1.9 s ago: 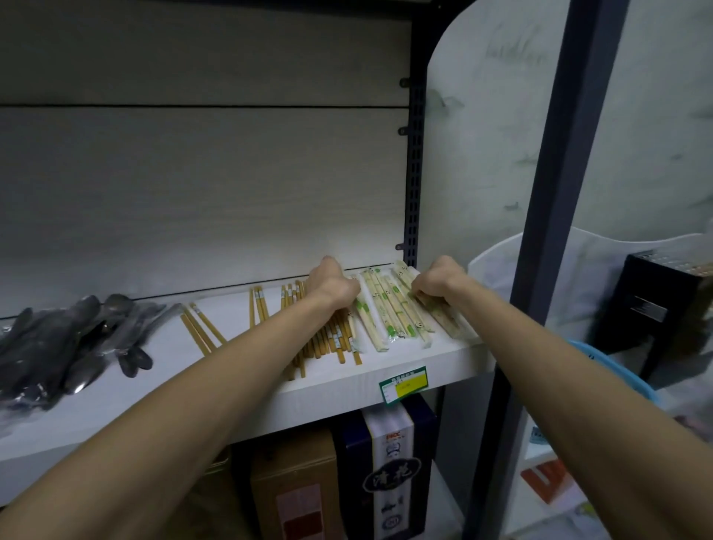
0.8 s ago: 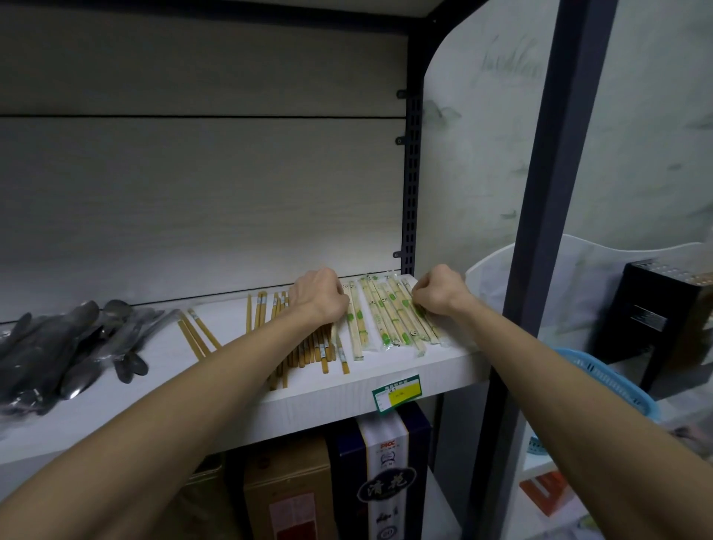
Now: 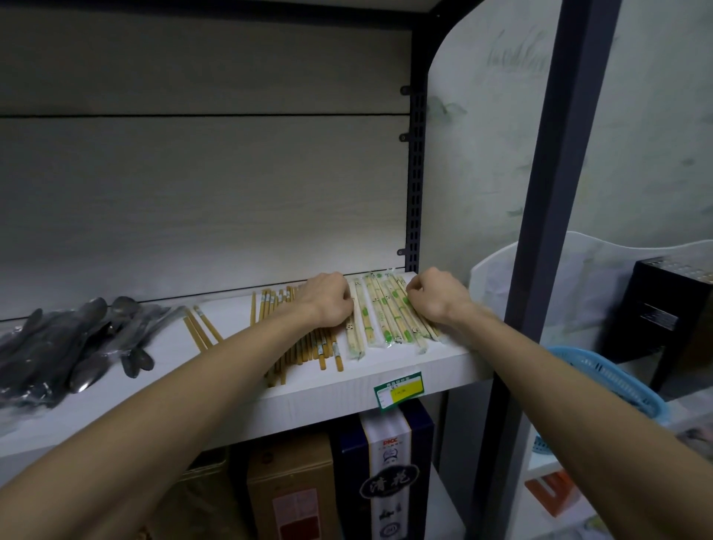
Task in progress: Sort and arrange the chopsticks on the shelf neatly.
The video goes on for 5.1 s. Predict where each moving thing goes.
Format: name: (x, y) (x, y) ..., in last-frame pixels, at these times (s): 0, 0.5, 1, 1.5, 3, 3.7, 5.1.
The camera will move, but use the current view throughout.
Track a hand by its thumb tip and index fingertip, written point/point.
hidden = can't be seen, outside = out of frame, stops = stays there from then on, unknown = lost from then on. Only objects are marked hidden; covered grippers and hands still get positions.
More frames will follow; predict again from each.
bunch of green-printed wrapped chopsticks: (388, 312) (386, 312) (390, 315) (393, 316) (390, 315) (389, 332) (389, 332)
bunch of yellow wooden chopsticks: (303, 345) (303, 345) (303, 345) (303, 345) (303, 345) (303, 345) (285, 327)
left hand: (347, 299)/(344, 310) (386, 309)/(368, 295) (394, 311)/(377, 292) (406, 316)/(384, 295) (395, 314)/(374, 296) (322, 294)/(317, 281) (294, 325)/(287, 304)
right hand: (416, 290)/(409, 298) (399, 292)/(401, 300) (396, 302)/(392, 293) (406, 301)/(409, 303) (398, 307)/(394, 296) (345, 294)/(341, 289) (322, 317)/(329, 319)

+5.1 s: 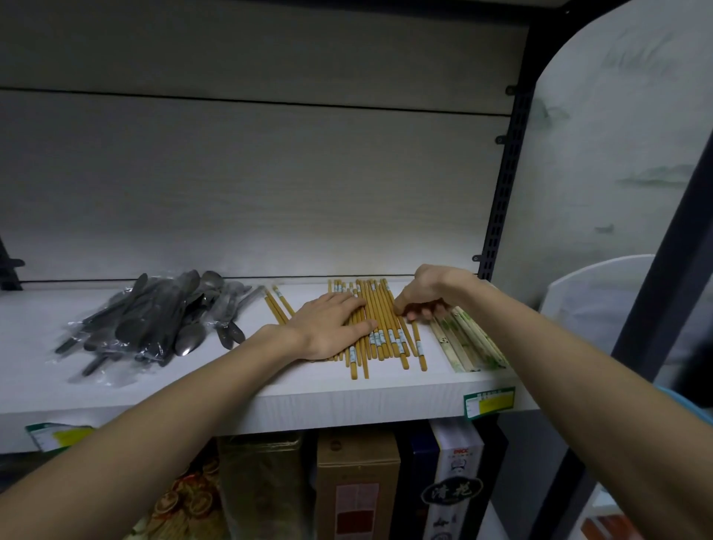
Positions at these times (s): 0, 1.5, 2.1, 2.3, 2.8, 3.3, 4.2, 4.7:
bunch of yellow wooden chopsticks: (370, 321) (349, 323) (343, 317) (341, 315) (338, 317) (332, 316) (341, 315) (342, 313)
small handful of wooden chopsticks: hidden (403, 333) (403, 333) (400, 330) (390, 329) (403, 329) (410, 290) hidden
left hand: (376, 320)/(364, 298) (373, 316)/(373, 299) (371, 316)/(368, 300) (371, 315)/(366, 299) (371, 315)/(366, 299) (370, 316)/(364, 299) (358, 310)/(356, 301) (358, 309)/(355, 300)
right hand: (401, 315)/(410, 319) (384, 309)/(394, 314) (385, 314)/(397, 313) (387, 313)/(393, 312) (378, 310)/(389, 314) (382, 314)/(392, 314) (399, 288)/(390, 284) (407, 303)/(382, 299)

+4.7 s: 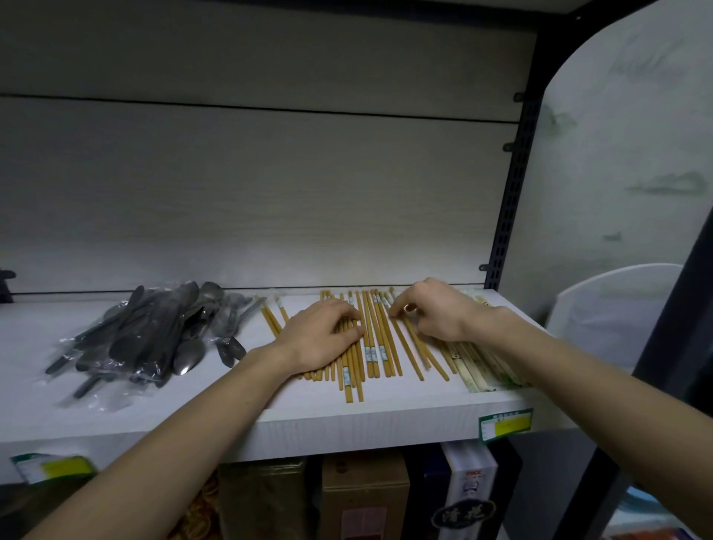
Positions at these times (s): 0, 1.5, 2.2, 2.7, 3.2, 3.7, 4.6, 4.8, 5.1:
bunch of yellow wooden chopsticks: (359, 340) (339, 343) stops
small handful of wooden chopsticks: hidden hidden (392, 325) (381, 339) (380, 337) (376, 251) (376, 329) (387, 337) hidden
left hand: (365, 323)/(361, 312) (352, 317)/(332, 308) (351, 318)/(335, 308) (351, 318)/(334, 308) (350, 317)/(335, 308) (328, 304)/(330, 316) (317, 312)/(329, 306) (318, 311)/(329, 306) (316, 317)/(329, 308)
right hand: (415, 316)/(388, 312) (356, 318)/(373, 317) (376, 295)/(387, 306) (365, 318)/(375, 321) (371, 303)/(372, 307) (365, 240)/(371, 252) (382, 307)/(355, 309) (387, 307)/(370, 319) (347, 306)/(346, 312)

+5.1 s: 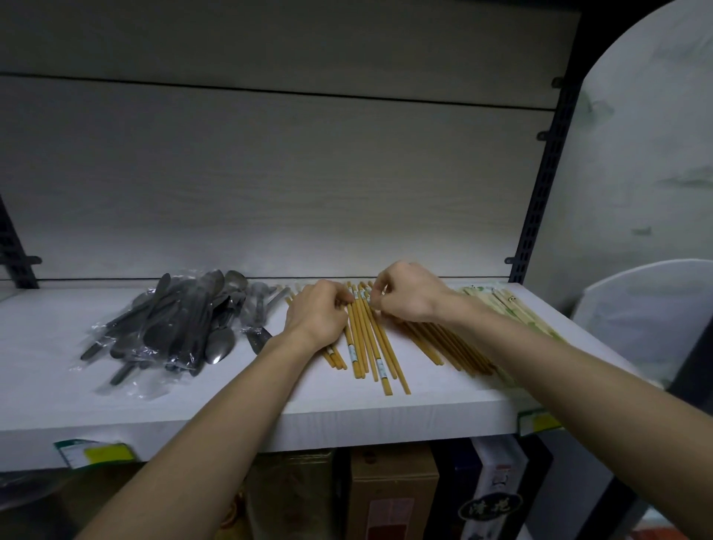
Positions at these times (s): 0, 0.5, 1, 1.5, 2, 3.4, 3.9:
bunch of yellow wooden chopsticks: (363, 336) (360, 337) (359, 333) (355, 335) (341, 331) (337, 333) (334, 335)
single wooden chopstick: hidden (384, 343) (401, 338) (397, 319) (391, 257) hidden hidden
left hand: (343, 308)/(355, 299) (333, 307)/(347, 297) (316, 293)/(326, 287) (317, 285)/(331, 278) (301, 297)/(307, 295) (323, 325)/(326, 322) (328, 322)/(303, 314)
right hand: (376, 298)/(374, 303) (363, 310)/(379, 314) (365, 312)/(377, 314) (360, 277)/(382, 287) (398, 222)/(407, 223) (326, 309)/(336, 310) (325, 321)/(349, 320)

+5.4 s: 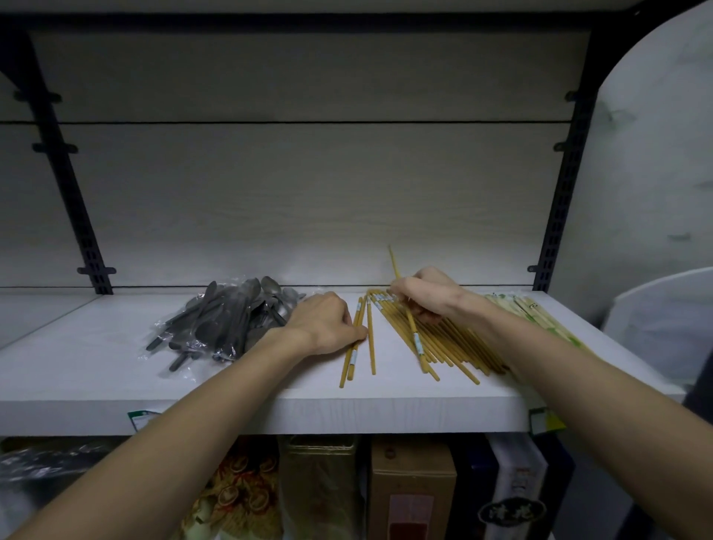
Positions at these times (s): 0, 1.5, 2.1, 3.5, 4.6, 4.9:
bunch of yellow wooden chopsticks: (429, 336) (426, 339) (418, 334) (443, 342) (462, 344) (475, 346)
left hand: (368, 328)/(342, 335) (353, 280)/(357, 280) (372, 308)/(361, 323) (435, 335)/(422, 315) (440, 333)/(427, 309) (450, 334)/(434, 309)
right hand: (396, 293)/(406, 301) (399, 313)/(375, 304) (413, 318)/(429, 306) (434, 329)/(432, 312) (456, 325)/(460, 322) (459, 323)/(464, 319)

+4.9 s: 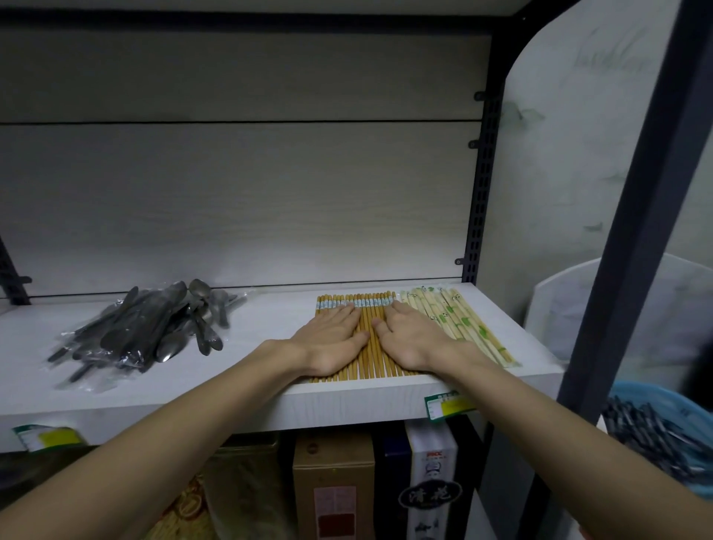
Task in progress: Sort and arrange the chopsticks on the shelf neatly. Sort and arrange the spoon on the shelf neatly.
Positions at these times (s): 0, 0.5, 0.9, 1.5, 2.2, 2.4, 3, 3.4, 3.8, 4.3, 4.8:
bunch of green-printed wrapped chopsticks: (455, 323) (455, 323) (443, 330) (445, 310) stops
pile of plastic-wrapped metal spoons: (145, 327) (145, 327) (145, 327) (145, 327) (157, 320) (149, 318) (41, 334) (28, 331) (16, 332) outside outside
small metal spoon: hidden hidden hidden hidden hidden hidden (85, 344) (85, 344) (82, 348) (84, 345) (162, 276)
small metal spoon: hidden hidden hidden hidden hidden hidden hidden hidden (72, 338) (73, 313) (113, 287)
left hand: (367, 328)/(359, 304) (377, 311)/(374, 291) (433, 337)/(414, 308) (371, 324)/(352, 303) (173, 334)/(165, 296) (159, 335)/(154, 300) (44, 331)/(54, 298) (70, 337)/(51, 337) (64, 342)/(49, 342) (62, 321)/(58, 318) (105, 296)/(115, 290)
right hand: (377, 317)/(388, 313) (419, 286)/(425, 284) (436, 312)/(448, 299) (386, 321)/(389, 303) (193, 319)/(211, 331) (177, 322)/(188, 324) (145, 309)/(139, 316) (93, 312)/(122, 319) (95, 332)/(97, 336) (111, 321)/(97, 342) (193, 270)/(185, 274)

